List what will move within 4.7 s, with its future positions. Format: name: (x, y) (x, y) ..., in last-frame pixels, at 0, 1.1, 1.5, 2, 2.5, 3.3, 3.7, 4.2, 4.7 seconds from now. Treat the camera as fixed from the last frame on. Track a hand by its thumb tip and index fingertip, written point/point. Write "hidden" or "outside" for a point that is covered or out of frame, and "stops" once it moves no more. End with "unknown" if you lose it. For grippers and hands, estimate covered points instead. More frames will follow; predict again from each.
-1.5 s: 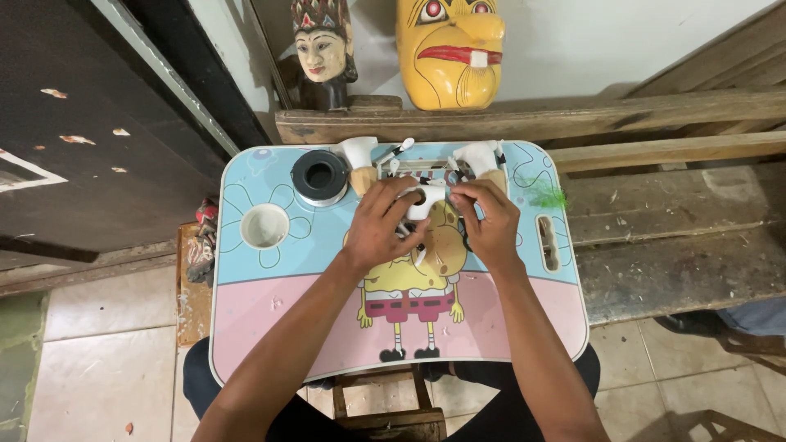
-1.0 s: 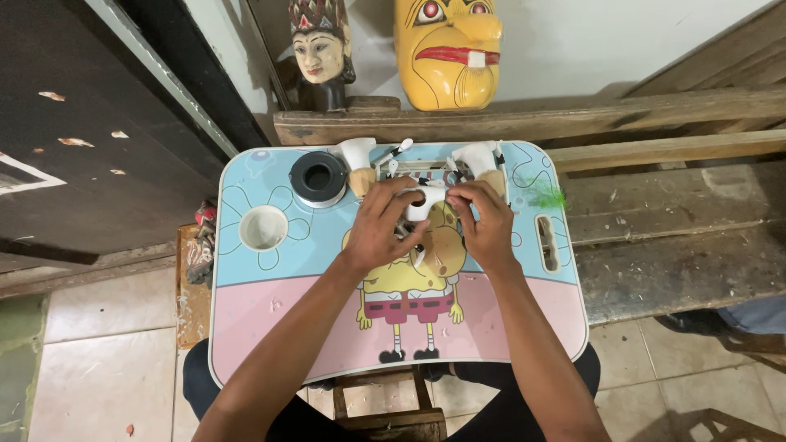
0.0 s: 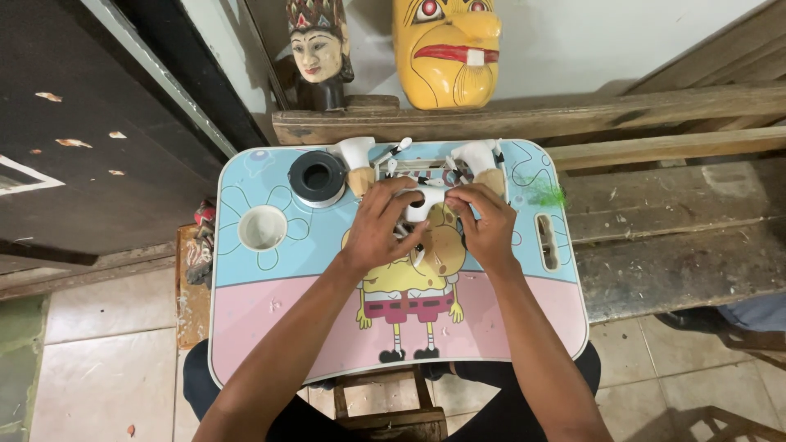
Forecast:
white wooden puppet torso: (424, 209) (423, 213) (421, 218) (422, 213) (422, 215) (422, 225) stops
left hand: (427, 219)/(421, 197) (428, 225)/(422, 199) (431, 230)/(428, 202) stops
right hand: (448, 194)/(446, 192) (447, 197)/(446, 189) (429, 214)/(431, 197) (457, 198)/(445, 191) (448, 201)/(448, 185) (429, 229)/(426, 214) (436, 231)/(432, 222) (434, 230)/(435, 226) (438, 208)/(436, 207)

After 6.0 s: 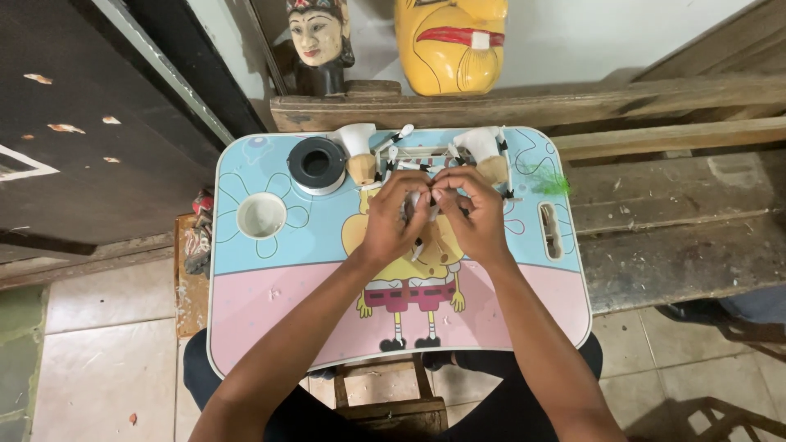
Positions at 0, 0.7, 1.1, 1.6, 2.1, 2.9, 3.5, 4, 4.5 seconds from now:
short piece of tan twine: hidden hidden (399, 153) (441, 119) (437, 167) (437, 176) (431, 183) stops
left hand: (427, 193)/(429, 192) (395, 182)/(399, 188) (395, 184)/(398, 190) (396, 182)/(400, 188) (398, 175)/(404, 180) (406, 176)/(412, 177) (412, 181)/(419, 182) stops
right hand: (438, 190)/(434, 186) (448, 171)/(444, 163) (404, 157)/(409, 158) (444, 136)/(440, 138) (449, 172)/(448, 168) (447, 173)/(445, 167) (446, 179)/(440, 177) (444, 177)/(438, 183) (436, 181)/(435, 187)

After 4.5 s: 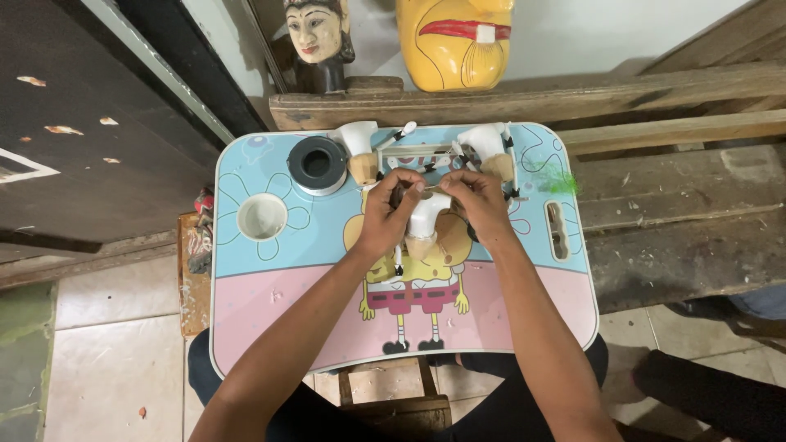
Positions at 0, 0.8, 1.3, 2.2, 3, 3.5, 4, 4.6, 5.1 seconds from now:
left hand: (418, 181)/(425, 183) (419, 197)/(420, 190) (420, 190)/(426, 193) (421, 188)/(428, 189) (422, 189)/(427, 186) (415, 187)/(422, 189) (420, 191)/(426, 194) stops

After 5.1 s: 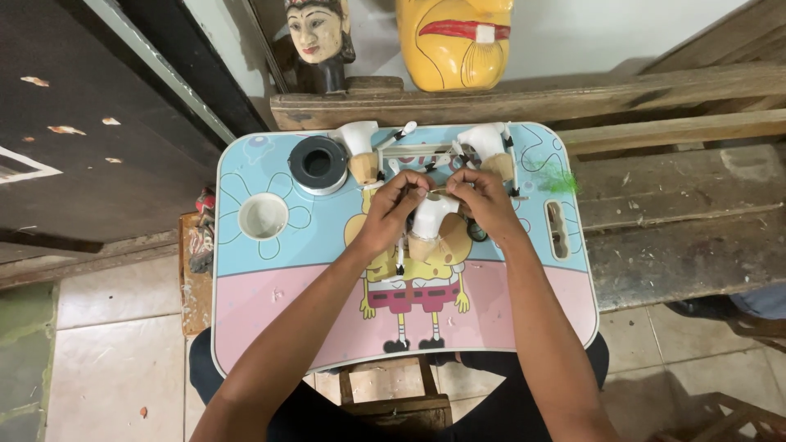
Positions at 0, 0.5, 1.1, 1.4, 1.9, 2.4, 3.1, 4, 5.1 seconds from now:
left hand: (422, 188)/(429, 191) (424, 190)/(431, 191) (423, 190)/(430, 192) (423, 189)/(430, 191) (425, 189)/(432, 190) (426, 192)/(427, 189) (421, 190)/(427, 191) (424, 191)/(428, 192) (407, 177)/(417, 184)
right hand: (450, 184)/(445, 193) (452, 182)/(446, 193) (452, 185)/(448, 192) (451, 185)/(446, 194) (445, 188)/(442, 195) (442, 194)/(437, 195) (441, 188)/(435, 195) (438, 192)/(436, 197) (462, 165)/(463, 183)

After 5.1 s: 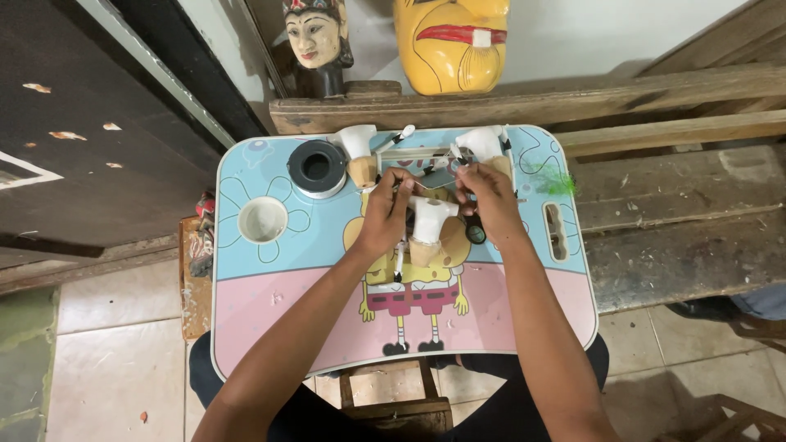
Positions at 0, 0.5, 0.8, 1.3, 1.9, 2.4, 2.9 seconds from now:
left hand: (405, 179)/(416, 186) (415, 185)/(419, 188) (421, 190)/(421, 190) (429, 196)/(427, 196) (421, 189)/(421, 189) (425, 188)/(426, 173) (421, 186)/(425, 180)
right hand: (460, 167)/(461, 185) (442, 180)/(450, 185) (436, 187)/(438, 173) (458, 171)/(456, 164) (428, 190)/(427, 186) stops

